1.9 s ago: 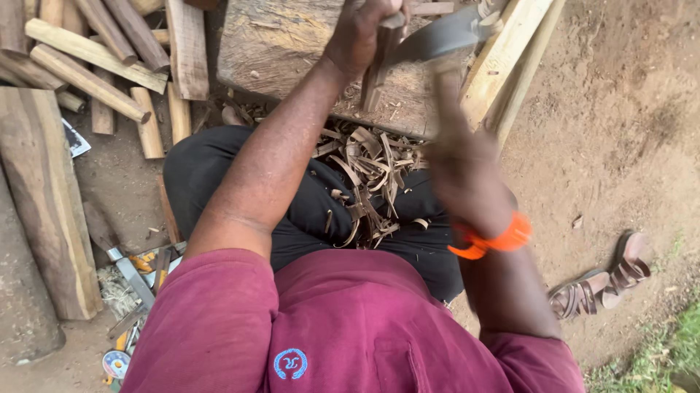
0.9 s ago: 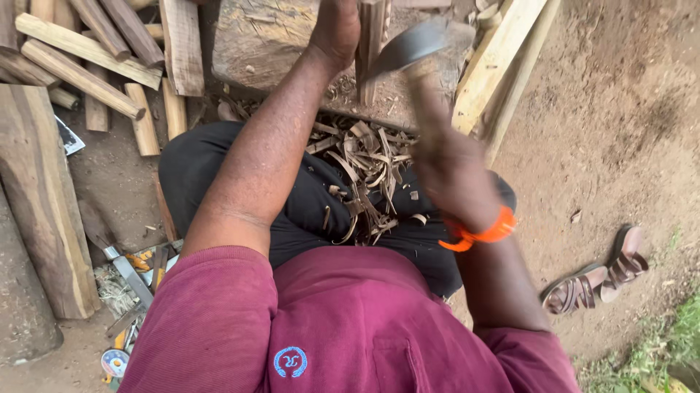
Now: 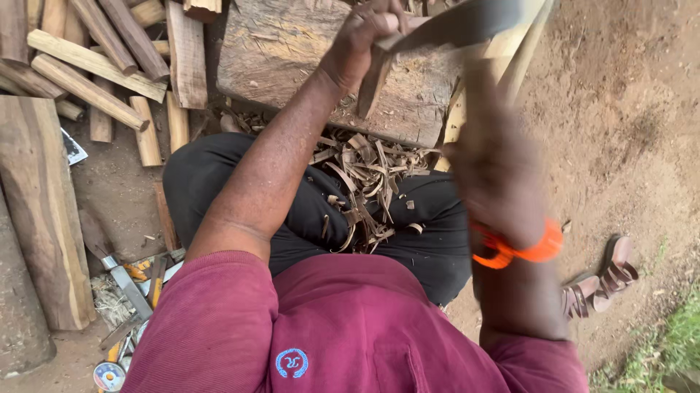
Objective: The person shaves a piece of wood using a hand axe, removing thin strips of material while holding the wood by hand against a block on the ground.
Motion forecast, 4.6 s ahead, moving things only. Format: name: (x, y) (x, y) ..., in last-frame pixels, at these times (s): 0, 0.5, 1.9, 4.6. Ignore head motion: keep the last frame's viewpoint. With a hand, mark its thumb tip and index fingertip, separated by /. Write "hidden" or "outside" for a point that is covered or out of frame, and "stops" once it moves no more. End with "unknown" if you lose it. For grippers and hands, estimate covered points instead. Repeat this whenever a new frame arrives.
hand adze with wooden handle: (481, 82) (504, 76) (593, 92) (526, 90)
dark wooden stick: (376, 79) (375, 78) (375, 70) (370, 65)
left hand: (391, 25)/(397, 35) (388, 23)/(397, 30) (382, 11)/(392, 17) outside/(381, 19)
right hand: (450, 146)/(494, 63) (465, 149)/(514, 71) (485, 149)/(538, 102) (462, 157)/(515, 96)

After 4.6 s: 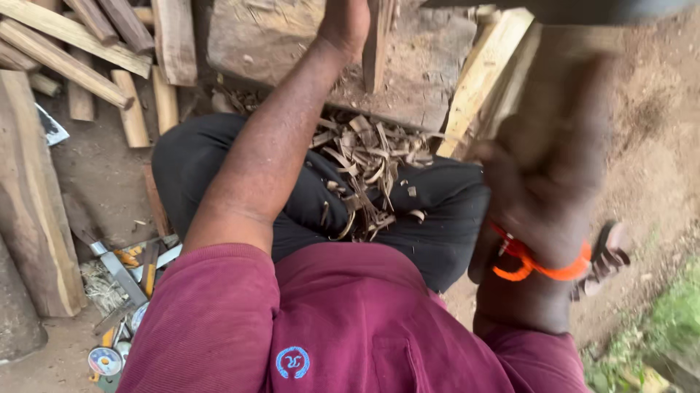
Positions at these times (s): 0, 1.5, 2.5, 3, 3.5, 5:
hand adze with wooden handle: (552, 82) (442, 116) (623, 76) (565, 66) (478, 84) (432, 88)
right hand: (476, 150)/(542, 89) (424, 165)/(457, 106) (479, 154)/(549, 68) (472, 156)/(529, 67) (461, 155)/(488, 89) (424, 155)/(453, 80)

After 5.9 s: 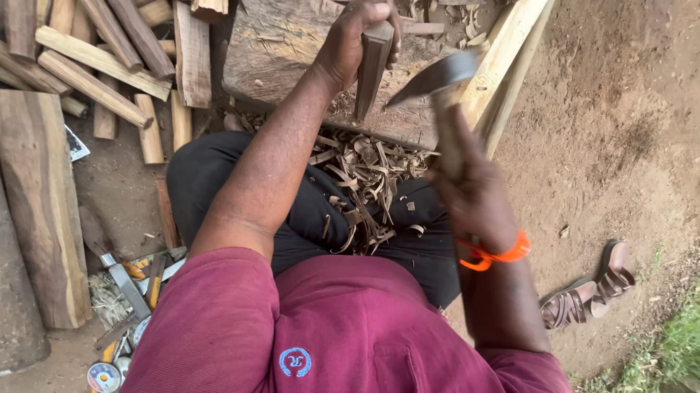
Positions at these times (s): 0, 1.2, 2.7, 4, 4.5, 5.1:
hand adze with wooden handle: (446, 115) (515, 93) (513, 95) (424, 115) (428, 106) (453, 113)
left hand: (379, 6)/(396, 31) (359, 6)/(382, 28) (388, 24)/(393, 39) (375, 21)/(383, 32) unknown
right hand: (434, 180)/(459, 110) (465, 163)/(523, 96) (452, 161)/(487, 118) (431, 169)/(448, 106) (420, 166)/(442, 97) (431, 172)/(460, 106)

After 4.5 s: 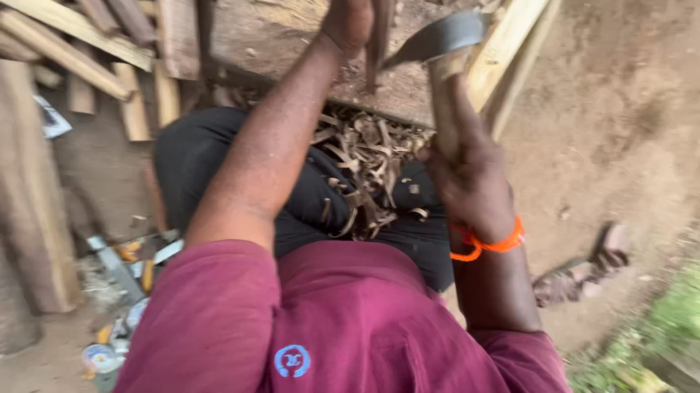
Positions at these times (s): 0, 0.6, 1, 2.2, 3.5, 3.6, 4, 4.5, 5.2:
hand adze with wooden handle: (446, 85) (471, 94) (539, 82) (424, 94) (465, 108) (461, 112) (456, 121) (451, 115) (502, 72)
right hand: (431, 150)/(465, 76) (442, 157)/(479, 86) (477, 154)/(554, 85) (424, 157)/(438, 87) (443, 163)/(481, 102) (441, 164)/(480, 104) (431, 166)/(473, 110) (433, 167)/(466, 102) (457, 151)/(510, 78)

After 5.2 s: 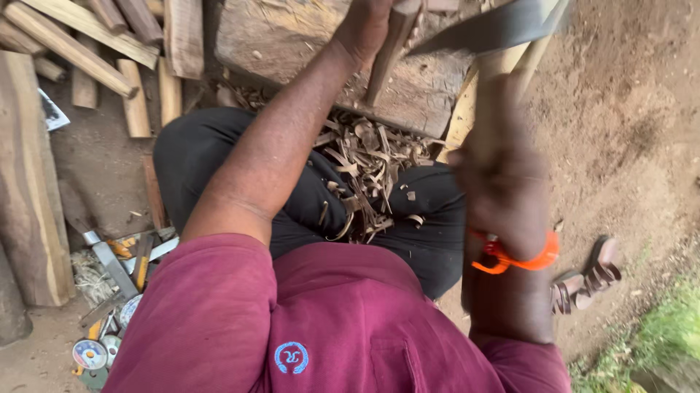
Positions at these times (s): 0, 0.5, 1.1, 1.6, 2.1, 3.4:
hand adze with wooden handle: (494, 85) (485, 90) (578, 99) (480, 86) (472, 94) (520, 86)
dark wooden stick: (389, 55) (390, 52) (388, 64) (378, 53) (383, 54) (399, 70)
left hand: outside/(406, 19) outside/(405, 16) outside/(405, 17) outside/(396, 13) outside/(407, 2) (415, 14)/(423, 27)
right hand: (453, 161)/(502, 91) (455, 161)/(486, 99) (468, 173)/(524, 94) (446, 163)/(487, 89) (445, 160)/(486, 92) (478, 166)/(549, 88)

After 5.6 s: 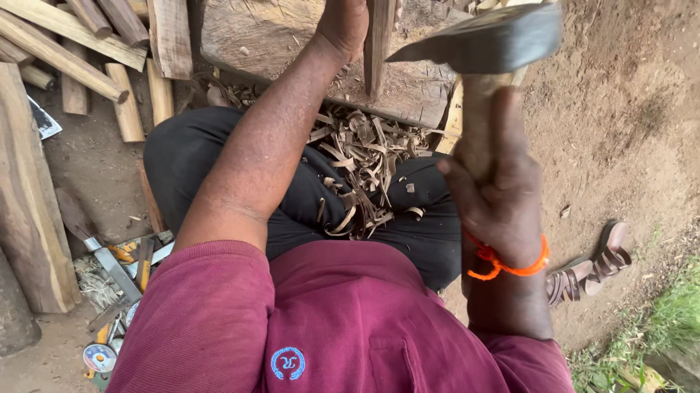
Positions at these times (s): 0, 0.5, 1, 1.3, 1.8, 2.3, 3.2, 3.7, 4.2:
hand adze with wooden handle: (483, 98) (471, 89) (489, 73) (513, 70) (552, 60) (497, 66) (502, 88) (463, 89) (437, 91)
right hand: (447, 162)/(500, 97) (457, 153)/(489, 81) (466, 148)/(519, 67) (466, 144)/(539, 62) (457, 175)/(447, 151) (468, 145)/(497, 74) (454, 155)/(505, 86) (439, 158)/(470, 87) (429, 154)/(451, 87)

